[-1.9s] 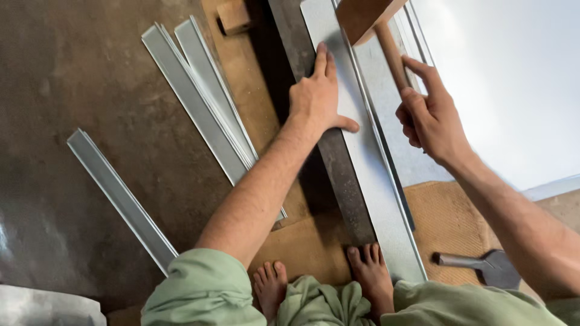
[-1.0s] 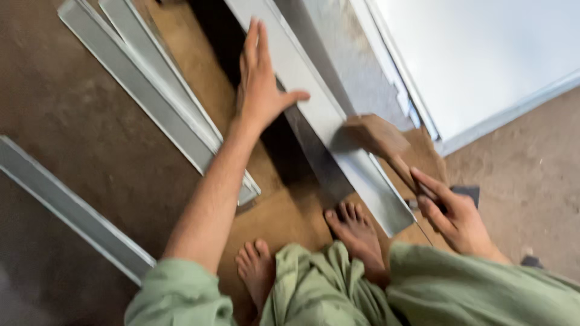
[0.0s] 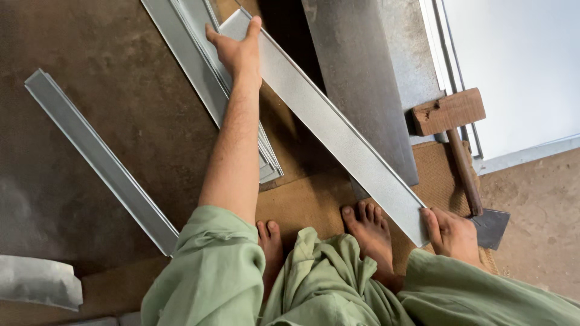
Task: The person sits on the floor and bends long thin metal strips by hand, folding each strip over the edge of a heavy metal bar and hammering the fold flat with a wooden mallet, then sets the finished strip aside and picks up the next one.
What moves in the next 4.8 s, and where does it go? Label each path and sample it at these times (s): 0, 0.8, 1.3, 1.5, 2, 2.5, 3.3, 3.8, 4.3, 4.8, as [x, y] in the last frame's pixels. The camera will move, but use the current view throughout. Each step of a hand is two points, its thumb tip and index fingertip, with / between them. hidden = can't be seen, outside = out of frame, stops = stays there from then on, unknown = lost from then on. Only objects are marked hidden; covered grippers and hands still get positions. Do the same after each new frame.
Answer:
wide-bladed steel chisel: [488, 228] [490, 223] [483, 196] [478, 161] [445, 152] [453, 158] [430, 94] [447, 158] [446, 166] [441, 101]
long folded metal strip: [324, 129] [347, 72] [357, 83] [359, 83] [367, 87] [364, 86] [362, 81] [353, 59] [360, 98] [361, 93]
thin metal rod: [355, 134] [376, 120] [374, 136] [380, 144] [381, 143] [378, 138] [387, 146] [377, 126] [374, 125] [390, 152]
left hand: [256, 16]/[204, 22] [322, 62]/[308, 43] [350, 39]/[327, 9] [352, 34]/[335, 5] [356, 33]/outside [354, 32]/outside [346, 44]/[330, 13] [352, 53]/[334, 21] [343, 39]/[325, 4] [346, 59]/[330, 24]
right hand: [426, 212]/[428, 218] [438, 212]/[450, 204] [550, 186]/[507, 195] [556, 158]/[490, 163] [533, 149]/[456, 152] [567, 160]/[477, 156] [519, 70]/[444, 90] [536, 150]/[466, 151] [531, 154]/[453, 153] [529, 65]/[449, 84]

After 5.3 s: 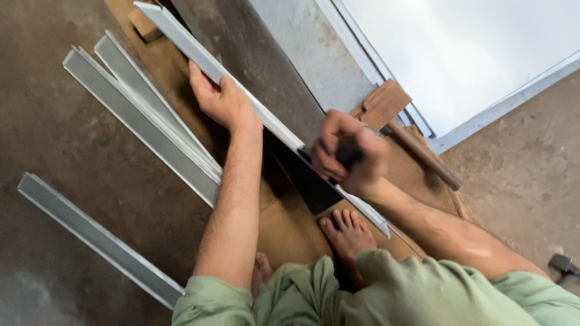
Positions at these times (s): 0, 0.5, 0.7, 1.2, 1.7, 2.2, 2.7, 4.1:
wide-bladed steel chisel: [343, 156] [349, 157] [352, 155] [281, 80] [296, 105] [361, 158] [325, 86] outside
long folded metal strip: [267, 120] [299, 144] [296, 141] [296, 139] [276, 115] [300, 135] [291, 114] [278, 91]
thin metal rod: [292, 136] [304, 144] [302, 141] [303, 140] [327, 163] [307, 137] [327, 149] [281, 90]
left hand: [224, 78]/[194, 50] [254, 94]/[220, 76] [235, 69]/[206, 44] [230, 68]/[202, 41] [228, 67]/[196, 41] [236, 64]/[204, 35] [244, 58]/[212, 32] outside
right hand: [370, 131]/[335, 149] [384, 132]/[345, 148] [392, 122]/[346, 141] [300, 40]/[280, 76] [310, 75]/[292, 99] [400, 142]/[361, 158] [363, 51]/[324, 83] outside

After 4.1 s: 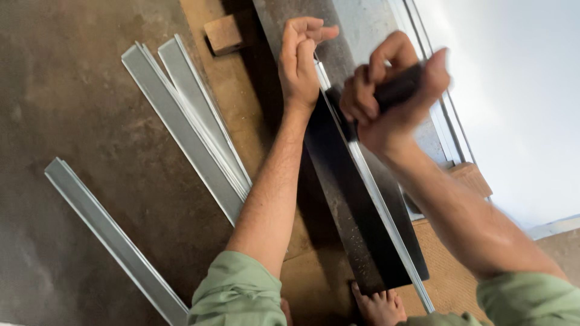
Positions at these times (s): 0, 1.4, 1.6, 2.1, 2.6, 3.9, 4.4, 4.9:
wide-bladed steel chisel: [382, 96] [369, 37] [385, 55] [471, 109] [484, 175] outside outside outside
long folded metal strip: [365, 177] [367, 179] [367, 181] [368, 188] [364, 203] [344, 199] [328, 190] [341, 241]
thin metal rod: [369, 177] [371, 179] [370, 181] [371, 189] [368, 204] [349, 196] [341, 200] [356, 234]
left hand: [306, 40]/[316, 26] [301, 37]/[311, 39] [302, 38]/[310, 40] [308, 40]/[308, 28] [308, 84]/[290, 61] [315, 142]/[297, 111] [295, 133]/[276, 103] [288, 181]/[244, 173]
right hand: [436, 54]/[377, 84] outside/[344, 39] [410, 35]/[357, 64] [420, 100]/[370, 112] [429, 131]/[375, 137] [474, 257]/[415, 245] [501, 314]/[432, 288] [485, 306]/[475, 296]

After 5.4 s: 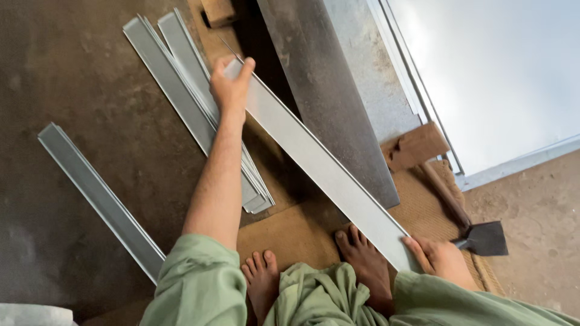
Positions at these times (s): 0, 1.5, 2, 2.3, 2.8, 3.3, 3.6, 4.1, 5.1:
wooden mallet: [421, 158] [421, 70] outside [350, 1] [361, 46] [387, 112] [383, 121] [399, 164] [421, 156]
long folded metal strip: [322, 168] [355, 147] [351, 136] [349, 129] [350, 137] [349, 143] [343, 134] [330, 117] [305, 164]
thin metal rod: [335, 161] [375, 145] [371, 138] [367, 133] [369, 138] [370, 145] [363, 138] [358, 133] [329, 157]
left hand: [251, 63]/[236, 59] [326, 97]/[312, 33] [328, 108]/[298, 29] [329, 105]/[297, 28] [329, 107]/[296, 25] [355, 170]/[319, 104] [342, 148]/[309, 82] [344, 165]/[311, 93] [264, 78]/[217, 59]
right hand: [407, 242]/[410, 248] [435, 138]/[437, 140] [379, 52]/[379, 27] [367, 52]/[367, 28] [386, 112]/[385, 86] [414, 180]/[412, 148] [415, 189]/[411, 157] [429, 226]/[428, 193] [420, 242]/[428, 251]

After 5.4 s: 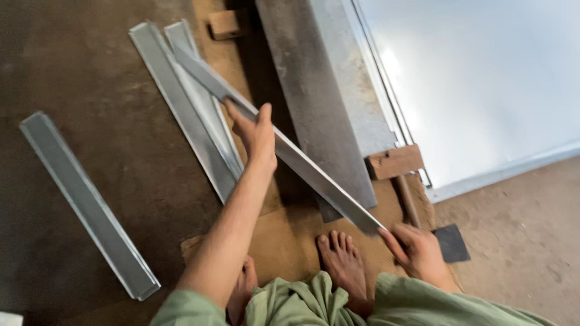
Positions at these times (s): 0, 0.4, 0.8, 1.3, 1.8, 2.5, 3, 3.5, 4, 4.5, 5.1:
wooden mallet: [398, 170] [398, 170] [398, 170] [398, 170] [398, 170] [398, 170] [398, 170] [413, 144] [360, 155] [372, 189] [339, 145]
long folded metal strip: [283, 147] [154, 105] outside [91, 206] stops
long folded metal strip: [186, 116] [186, 116] [186, 116] [186, 116] [188, 109] [298, 104] [298, 101] [293, 94] [297, 107] [300, 120] [296, 98]
thin metal rod: [313, 163] [382, 214] [419, 105] [360, 104] [336, 91] [313, 111] [323, 135] [325, 148] [328, 154] [330, 162] [328, 157]
left hand: [267, 106]/[229, 102] [148, 94]/[155, 94] outside [140, 164]/[121, 162] [222, 128]/[208, 116] [325, 124]/[301, 108] [330, 129]/[310, 108] [320, 108]/[301, 84] [316, 101]/[299, 80] stops
right hand: [385, 235]/[398, 247] [384, 221]/[398, 219] [331, 255]/[329, 239] [413, 218]/[410, 191] [384, 219]/[387, 199] [352, 205]/[354, 188] [377, 209]/[384, 195] [409, 208]/[411, 192] [380, 210]/[379, 178] [395, 238]/[393, 207] [373, 206]/[369, 175]

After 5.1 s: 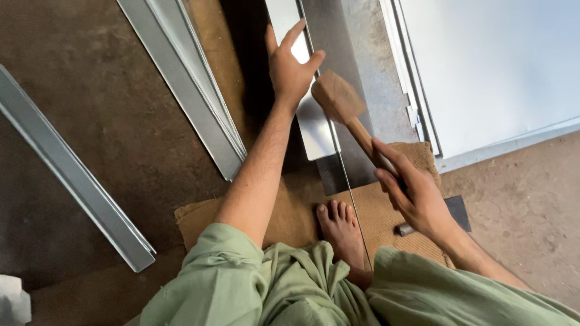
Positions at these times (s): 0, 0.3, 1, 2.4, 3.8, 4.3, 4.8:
wooden mallet: [346, 109] [365, 137] [363, 117] [384, 150] outside outside outside
long folded metal strip: [297, 50] [299, 52] [299, 54] [305, 75] [324, 125] stops
left hand: [322, 54]/[304, 21] [320, 56]/[303, 24] [322, 59]/[303, 25] [321, 54]/[302, 28] [335, 85]/[315, 52] stops
right hand: [380, 181]/[379, 146] [397, 201]/[397, 166] [389, 194]/[394, 163] [398, 215]/[400, 183] [349, 19]/outside [360, 70]/[355, 44] [346, 38]/[343, 5]

